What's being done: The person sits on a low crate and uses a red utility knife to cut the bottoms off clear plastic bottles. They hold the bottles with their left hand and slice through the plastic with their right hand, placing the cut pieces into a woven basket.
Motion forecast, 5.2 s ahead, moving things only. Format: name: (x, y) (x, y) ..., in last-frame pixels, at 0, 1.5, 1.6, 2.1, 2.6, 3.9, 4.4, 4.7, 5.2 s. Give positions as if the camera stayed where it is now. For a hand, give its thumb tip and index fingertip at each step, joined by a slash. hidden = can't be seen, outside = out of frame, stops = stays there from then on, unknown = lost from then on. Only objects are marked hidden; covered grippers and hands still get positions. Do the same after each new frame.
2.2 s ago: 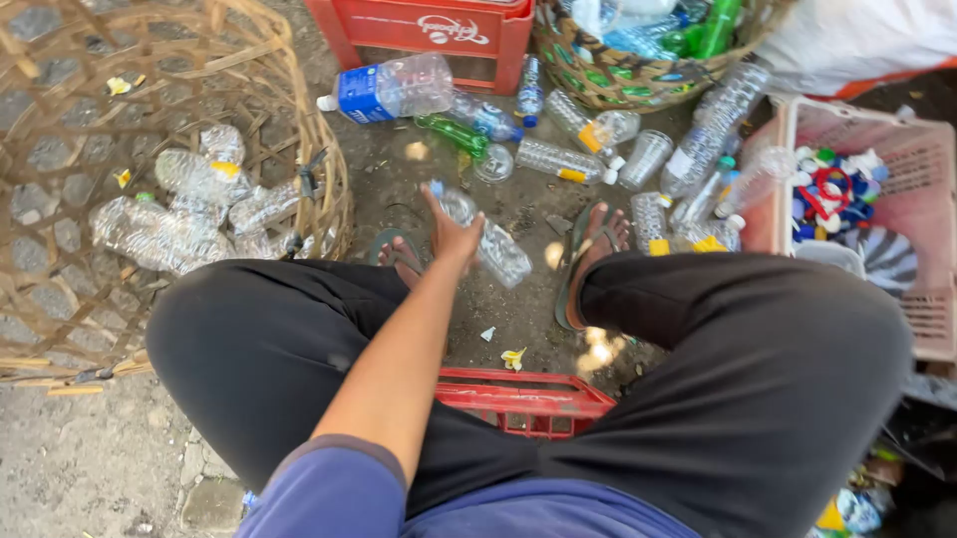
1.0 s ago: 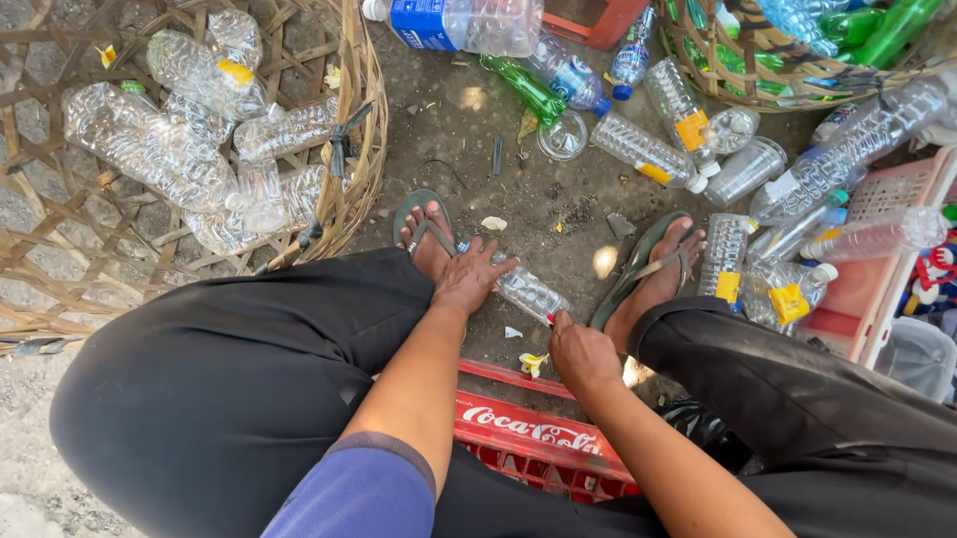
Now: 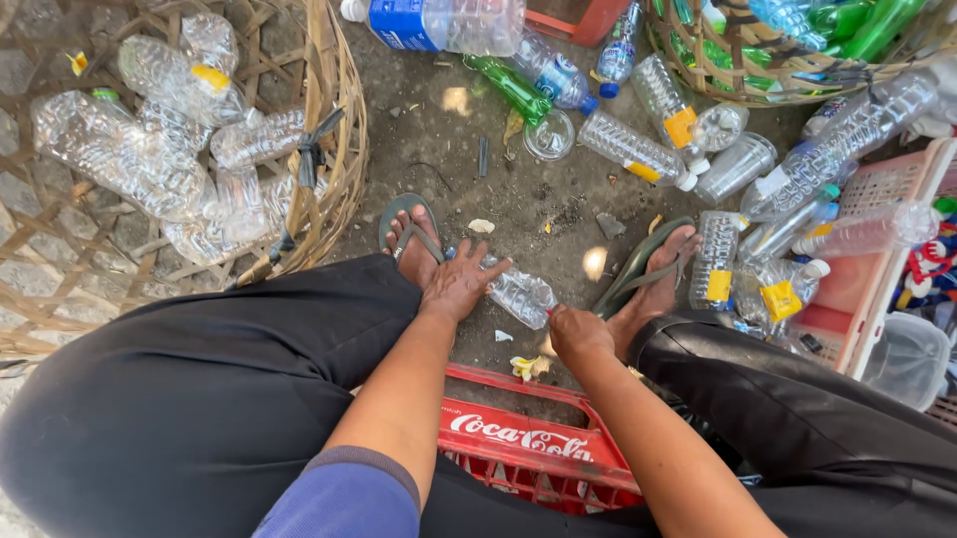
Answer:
small ribbed clear bottle with blue cap: (516, 290) (470, 147) (480, 95) (567, 97) (539, 171) (530, 123) (526, 64) (559, 58) (647, 165)
red utility knife: (550, 312) (555, 316) (546, 328) (537, 320) (535, 312) (512, 270) (564, 309) (534, 321) (633, 270)
small white scrap: (502, 336) (502, 336) (502, 336) (502, 336) (502, 336) (502, 336) (502, 336) (522, 329) hidden
left hand: (487, 289)/(506, 269) (493, 261)/(474, 237) (492, 259)/(471, 234) (494, 271)/(475, 235) (485, 277)/(493, 251) (481, 274)/(480, 247) (486, 265)/(474, 238) (485, 268)/(473, 238) (487, 278)/(491, 255)
right hand: (560, 319)/(568, 325) (528, 341)/(545, 340) (514, 353)/(538, 352) (516, 344)/(532, 345) (523, 307)/(538, 326) (514, 266)/(530, 298) (539, 332)/(552, 320) (522, 337)/(527, 325) (628, 279)/(631, 277)

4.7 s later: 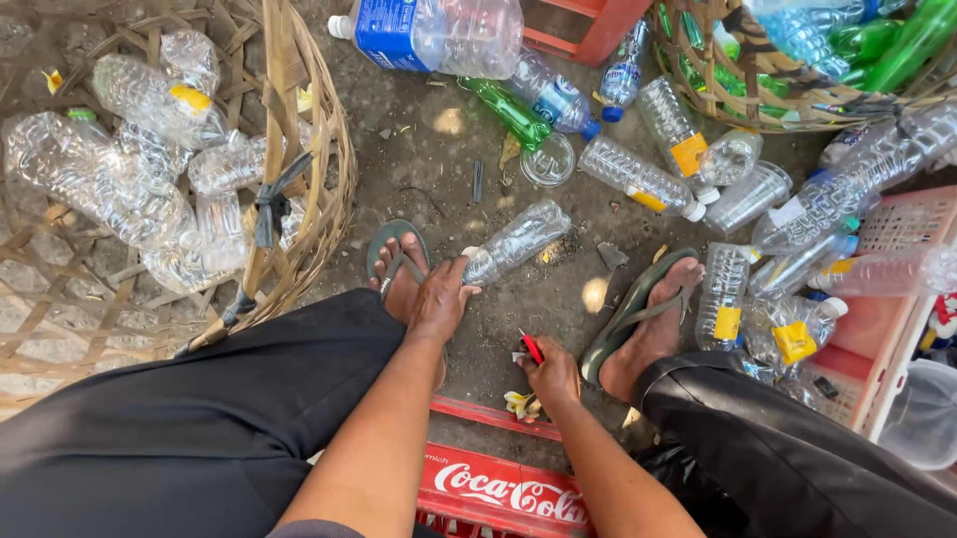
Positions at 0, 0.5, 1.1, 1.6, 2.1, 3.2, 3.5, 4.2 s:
red utility knife: (531, 347) (636, 300) (773, 512) outside outside outside outside outside
left hand: (478, 293)/(466, 261) (481, 303)/(485, 278) (504, 341)/(536, 302) (492, 361)/(516, 316) (483, 380)/(475, 357) unknown
right hand: (518, 364)/(524, 352) (630, 310)/(634, 308) (744, 312)/(747, 299) outside outside outside outside outside

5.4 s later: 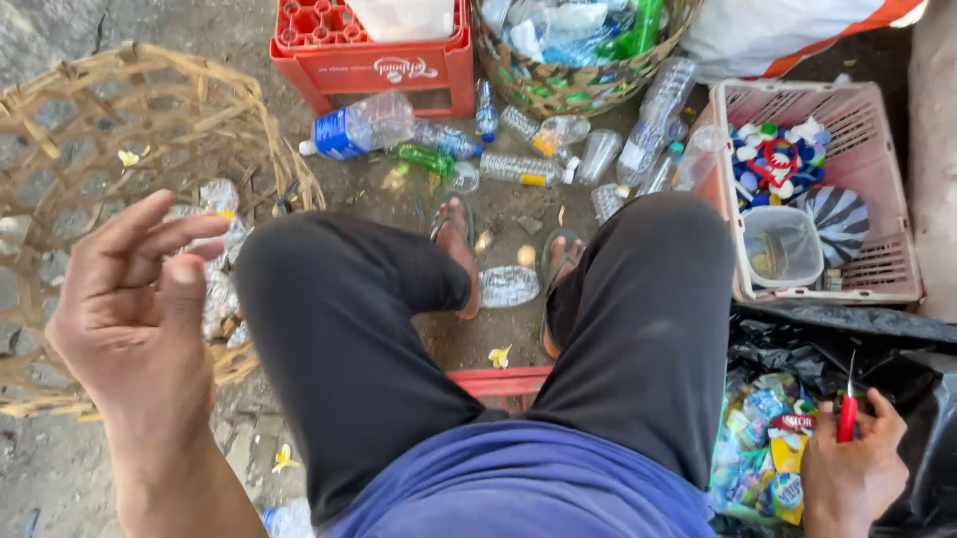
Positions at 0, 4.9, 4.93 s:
red utility knife: (848, 411) (757, 240) (766, 231)
black bottle cap: hidden (798, 163) (818, 150)
left hand: (203, 260)/(161, 213) (314, 278)/(270, 225) (314, 278)/(270, 225)
right hand: (833, 416)/(877, 404) (714, 219)/(770, 209) (723, 209)/(779, 198)

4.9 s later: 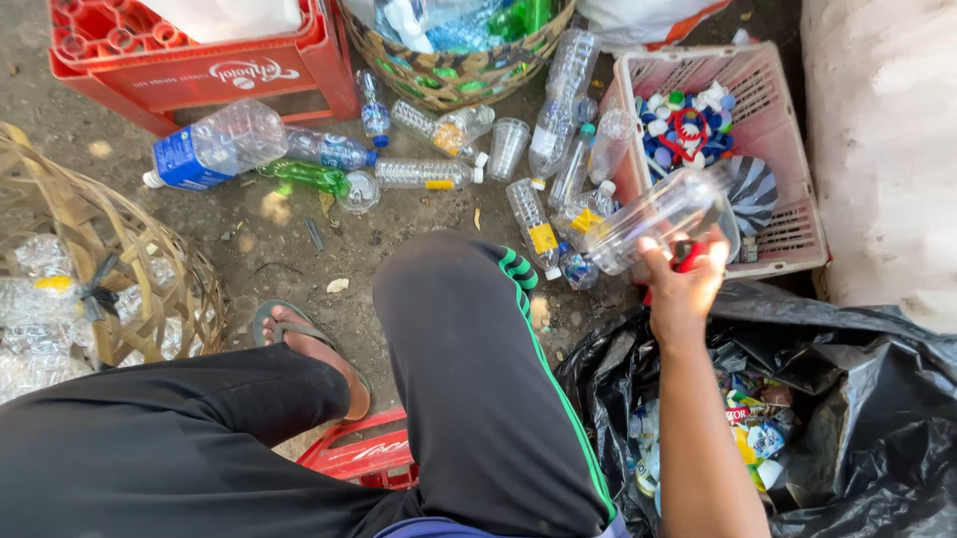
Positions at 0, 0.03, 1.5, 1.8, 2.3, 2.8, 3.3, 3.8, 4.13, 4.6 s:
red utility knife: (688, 259) (697, 255) (520, 265) (553, 259) (839, 82) (466, 266) (417, 276) hidden hidden hidden
smooth clear bottle with black print: (658, 220) (670, 209) (372, 320) (400, 327) (329, 268) (309, 268) (320, 282) (381, 290) (372, 303) (382, 303)
black bottle cap: (724, 173) (745, 163) (457, 258) (485, 254) (784, 80) hidden hidden hidden hidden hidden
left hand: (139, 428)/(38, 386) (139, 428)/(38, 386) (360, 388)/(355, 304) (373, 379)/(383, 305) (326, 311)/(325, 254) (336, 297)/(314, 253) (295, 260)/(276, 249) (380, 278)/(341, 279) (362, 302)/(305, 294) (382, 316)/(359, 286)
right hand: (642, 239)/(698, 222) (651, 232)/(708, 215) (455, 259)/(436, 240) (487, 253)/(477, 233) (794, 89)/(845, 61) (407, 302)/(426, 226) (376, 321)/(391, 281) (430, 286)/(455, 296) (431, 305)/(452, 307) (427, 312)/(452, 313)

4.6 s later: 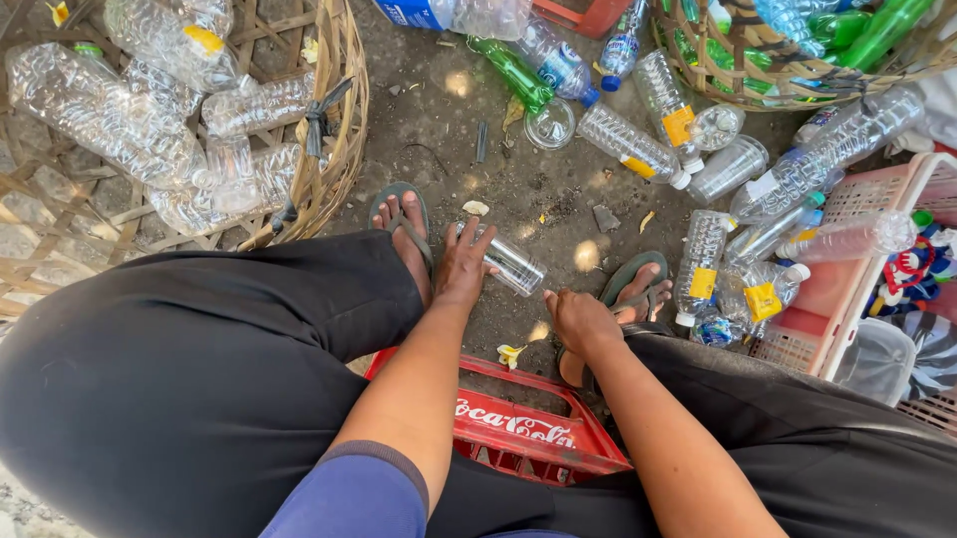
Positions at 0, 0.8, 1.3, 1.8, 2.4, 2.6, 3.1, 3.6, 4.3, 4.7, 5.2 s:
red utility knife: hidden hidden hidden hidden (604, 258) (601, 253) (620, 244) (594, 244) (609, 241) (608, 243) (725, 269)
smooth clear bottle with black print: (504, 262) (506, 263) (506, 263) (504, 263) (517, 266) (531, 267) (554, 254) (535, 231) (543, 227) (542, 228) (524, 112)
left hand: (496, 273)/(494, 233) (492, 272)/(493, 235) (492, 271)/(493, 234) (494, 269)/(492, 231) (498, 284)/(498, 241) (519, 285)/(512, 244) (538, 259)/(518, 220) (545, 228)/(528, 209) (531, 190)/(517, 196) (529, 196)/(512, 195) (561, 85)/(512, 49)
right hand: (549, 301)/(565, 313) (553, 292)/(558, 311) (552, 298)/(559, 310) (547, 295)/(560, 312) (580, 260)/(600, 282) (552, 295)/(589, 257) (566, 283)/(603, 263) (540, 280)/(580, 255) (552, 264)/(596, 243) (544, 272)/(594, 236) (690, 276)/(726, 288)

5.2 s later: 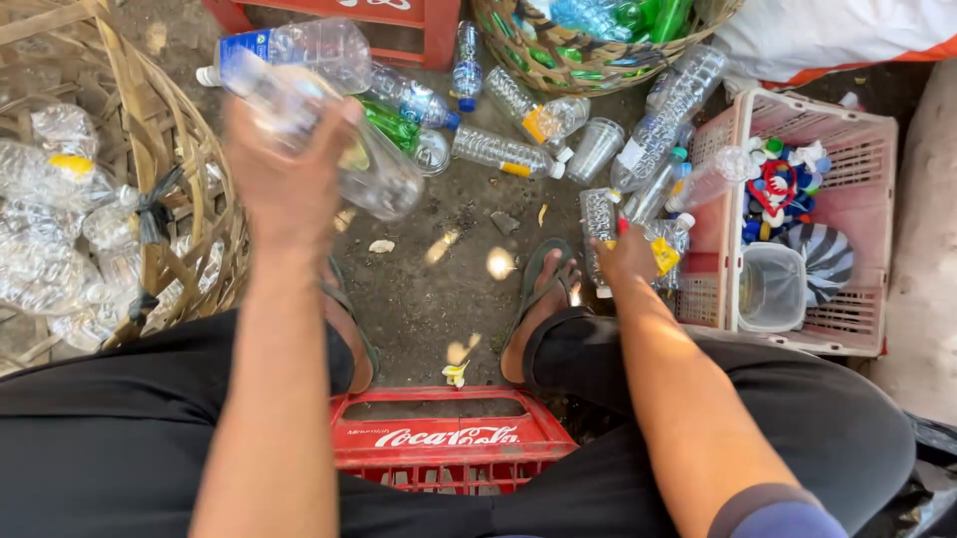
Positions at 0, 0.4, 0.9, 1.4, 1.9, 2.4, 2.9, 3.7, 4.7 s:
red utility knife: (622, 226) (621, 239) (634, 211) (576, 227) (565, 240) (562, 242) (556, 246) (552, 249) (540, 256)
smooth clear bottle with black print: (329, 138) (131, 221) outside outside outside outside outside outside outside
ribbed clear bottle with yellow label and white cap: (601, 236) (606, 222) (605, 196) (539, 220) (530, 229) (528, 230) (523, 236) (518, 240) (508, 250)
right hand: (595, 241)/(629, 242) (594, 265)/(629, 251) (596, 242)/(638, 241) (549, 272)/(595, 245) (535, 282)/(583, 259) (532, 281)/(580, 259) (529, 287)/(576, 260) (525, 292)/(569, 261) (517, 298)/(562, 272)

